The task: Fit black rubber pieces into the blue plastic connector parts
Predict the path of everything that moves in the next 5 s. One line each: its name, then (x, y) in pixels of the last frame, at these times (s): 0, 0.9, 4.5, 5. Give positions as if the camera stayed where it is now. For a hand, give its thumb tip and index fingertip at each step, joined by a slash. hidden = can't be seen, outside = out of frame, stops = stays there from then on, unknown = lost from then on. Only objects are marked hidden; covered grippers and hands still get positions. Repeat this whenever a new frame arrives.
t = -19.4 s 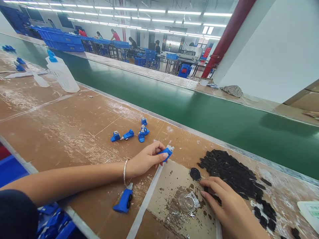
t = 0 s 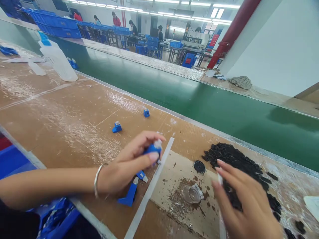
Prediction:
blue plastic connector: (147, 113) (146, 111) (165, 209) (162, 209)
black rubber piece: hidden hidden (181, 217) (177, 212)
left hand: (159, 156)/(163, 142) (148, 125)/(153, 117) (176, 228)/(176, 208) (169, 224)/(173, 209)
right hand: (212, 187)/(212, 171) (219, 172)/(219, 166) unknown

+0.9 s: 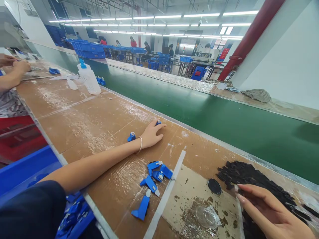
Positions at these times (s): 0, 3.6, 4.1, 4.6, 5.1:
blue plastic connector: (159, 122) (182, 223) (179, 223) (179, 191) (161, 154)
black rubber piece: hidden (197, 236) (192, 231) (186, 190) hidden
left hand: (160, 135)/(165, 127) outside/(190, 226) outside/(187, 227) (184, 195)/(191, 184) (169, 153)/(169, 151)

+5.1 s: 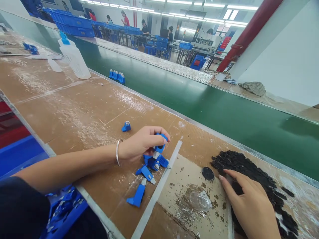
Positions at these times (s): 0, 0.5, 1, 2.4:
blue plastic connector: (159, 144) (135, 154) stops
blue plastic connector: (126, 127) (128, 127) (130, 127) (180, 179)
black rubber piece: hidden (232, 180) hidden (236, 202)
left hand: (167, 143)/(167, 141) (153, 131)/(152, 133) (126, 129)/(128, 125) (181, 198)/(186, 176)
right hand: (223, 177)/(223, 171) (229, 185)/(231, 175) unknown

